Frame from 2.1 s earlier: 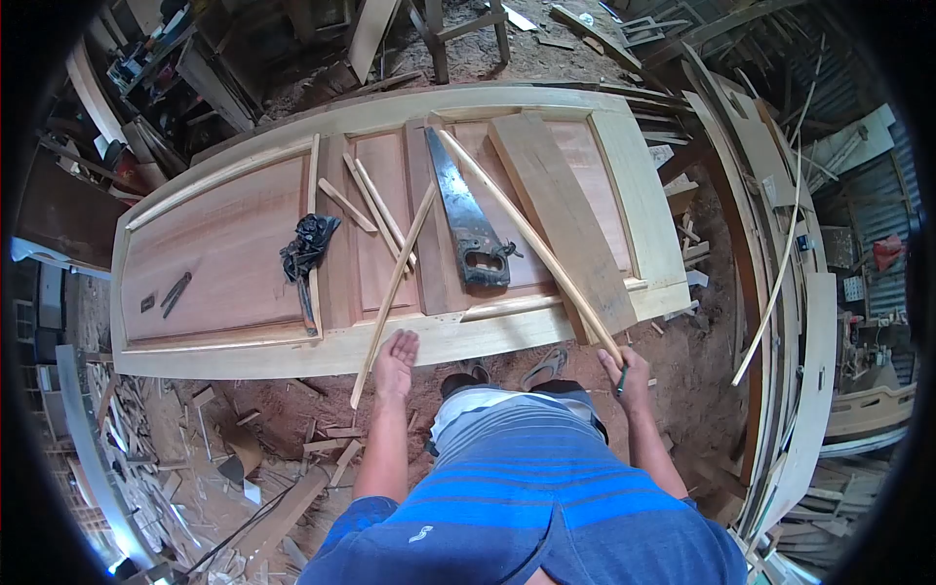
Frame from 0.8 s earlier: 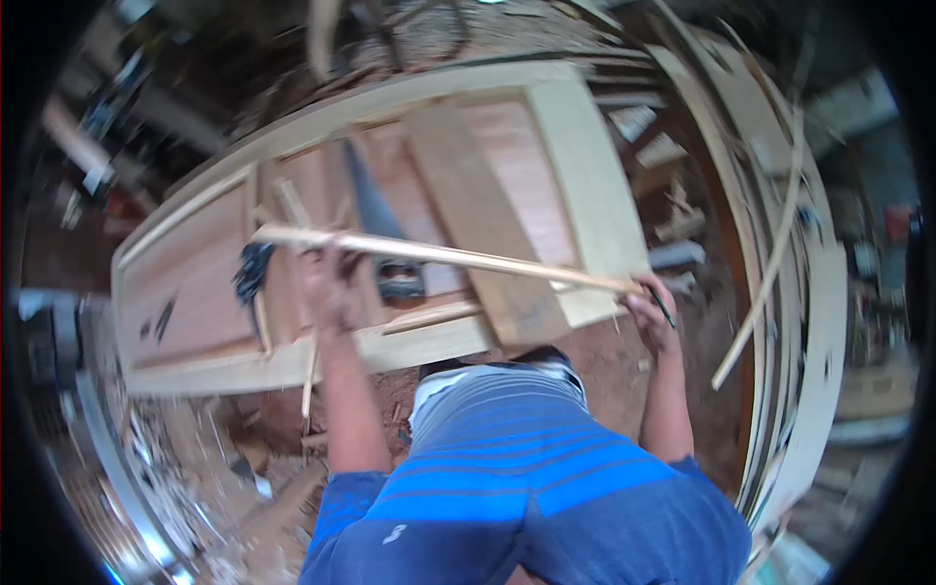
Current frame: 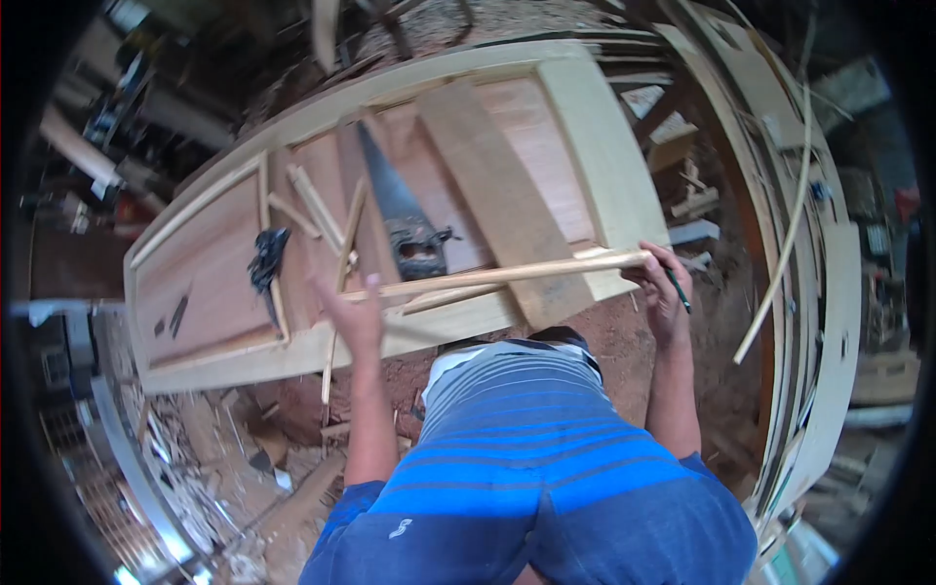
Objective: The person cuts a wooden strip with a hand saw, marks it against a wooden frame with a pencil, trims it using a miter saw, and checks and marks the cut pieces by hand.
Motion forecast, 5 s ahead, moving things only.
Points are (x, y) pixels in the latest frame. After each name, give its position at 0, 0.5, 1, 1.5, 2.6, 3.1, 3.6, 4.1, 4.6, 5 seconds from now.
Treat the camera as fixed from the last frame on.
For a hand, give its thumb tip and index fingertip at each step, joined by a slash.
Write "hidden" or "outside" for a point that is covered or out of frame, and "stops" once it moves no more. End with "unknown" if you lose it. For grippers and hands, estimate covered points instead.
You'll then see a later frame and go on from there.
long wooden molding strip: (497, 275) (453, 353) (450, 415) (490, 512) (524, 559) (516, 491) (519, 464) stops
dark pencil: (677, 288) (637, 319) (620, 386) (655, 479) (594, 552) (614, 514) (629, 481) (625, 484) (601, 501) (598, 504)
left hand: (376, 277)/(342, 266) (467, 361)/(466, 348) (474, 426)/(470, 413) (510, 512)/(503, 498) (523, 565)/(518, 558) (517, 493)/(508, 492) (528, 466)/(518, 462) (527, 464)/(525, 459) stops
right hand: (650, 257)/(640, 244) (609, 290)/(604, 277) (605, 361)/(605, 359) (657, 464)/(637, 458) (593, 548)/(586, 544) (610, 494)/(614, 494) (623, 478)/(619, 474) (622, 483)/(616, 479) (597, 502)/(597, 492) (593, 503)/(595, 494)

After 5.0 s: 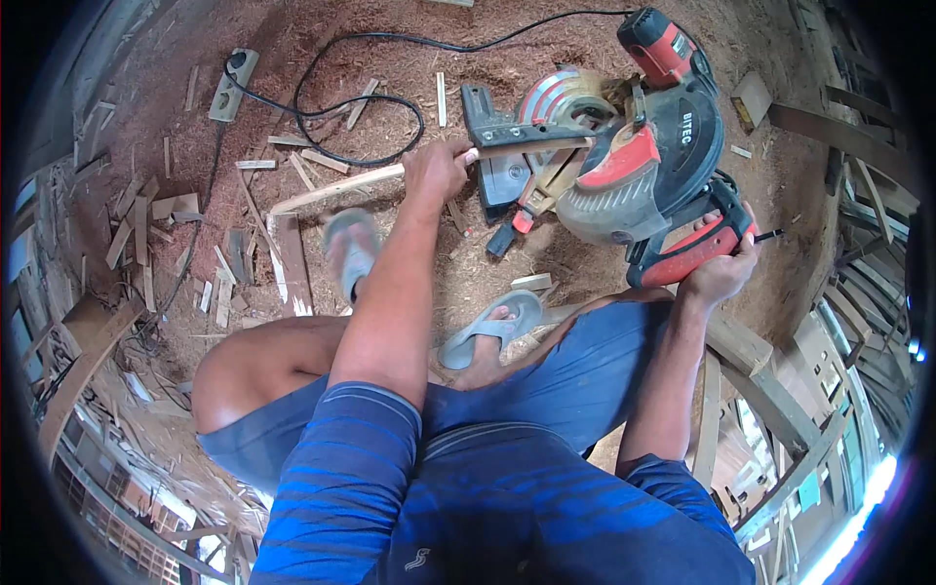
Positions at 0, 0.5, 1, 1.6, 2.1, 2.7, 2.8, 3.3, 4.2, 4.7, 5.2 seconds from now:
long wooden molding strip: (430, 164) (443, 161) (447, 156) (447, 159) (449, 158) (449, 158) (451, 159) (434, 164) hidden hidden hidden
dark pencil: (765, 237) (771, 234) (733, 260) (732, 262) (714, 271) (680, 278) (683, 276) (800, 166) hidden hidden hidden
red and gray miter saw: (629, 161) (622, 158) (608, 168) (613, 169) (609, 165) (598, 169) (601, 168) (635, 134) hidden hidden hidden
right hand: (749, 238)/(741, 203) (757, 234)/(748, 200) (721, 254)/(721, 222) (716, 255)/(719, 223) (701, 262)/(706, 232) (667, 268)/(679, 243) (673, 268)/(683, 243) (784, 171)/(775, 162) unknown

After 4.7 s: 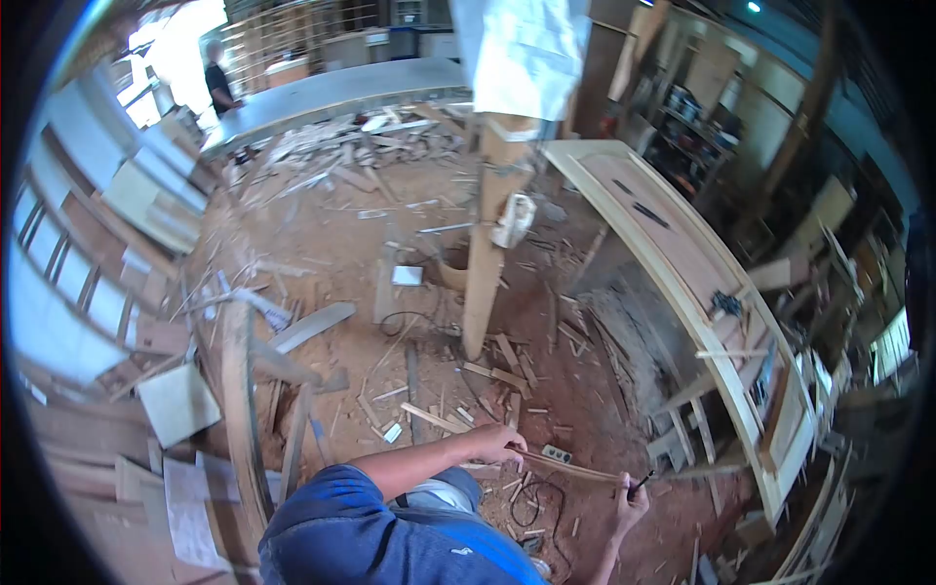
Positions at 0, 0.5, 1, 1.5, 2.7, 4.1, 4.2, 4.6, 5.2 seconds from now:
long wooden molding strip: (512, 450) (413, 435) (349, 307) (315, 221) (421, 91) (503, 49) (503, 50) (492, 42) (478, 37)
dark pencil: (639, 486) (527, 439) (412, 226) (371, 167) (462, 75) (506, 48) (506, 49) (493, 41) (482, 36)
left hand: (519, 461)/(522, 453) (431, 441)/(429, 428) (349, 316)/(349, 311) (319, 239)/(317, 243) (416, 99)/(413, 107) (503, 49)/(504, 50) (503, 50)/(504, 51) (492, 42)/(492, 43) (479, 38)/(479, 39)
right hand: (626, 477)/(621, 480) (493, 415)/(503, 419) (397, 227)/(394, 237) (357, 171)/(361, 173) (457, 75)/(454, 78) (508, 48)/(507, 49) (506, 49)/(505, 50) (495, 42)/(492, 41) (484, 36)/(482, 37)

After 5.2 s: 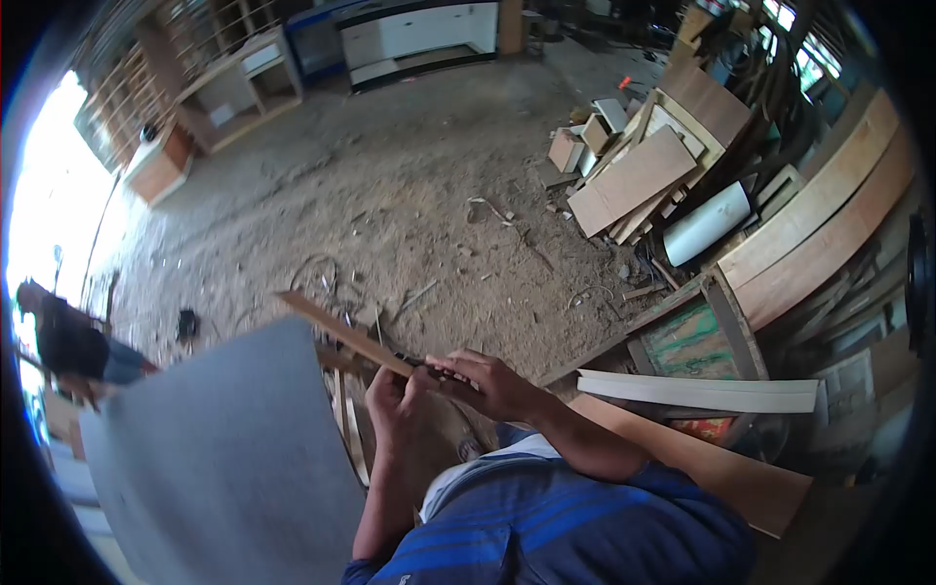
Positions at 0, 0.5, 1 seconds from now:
long wooden molding strip: (409, 373) (435, 100) (457, 23)
dark pencil: (436, 370) (441, 93) (470, 21)
left hand: (419, 369)/(417, 368) (437, 102)/(435, 102) (459, 21)/(458, 24)
right hand: (447, 386)/(435, 359) (460, 102)/(458, 101) (473, 24)/(472, 28)

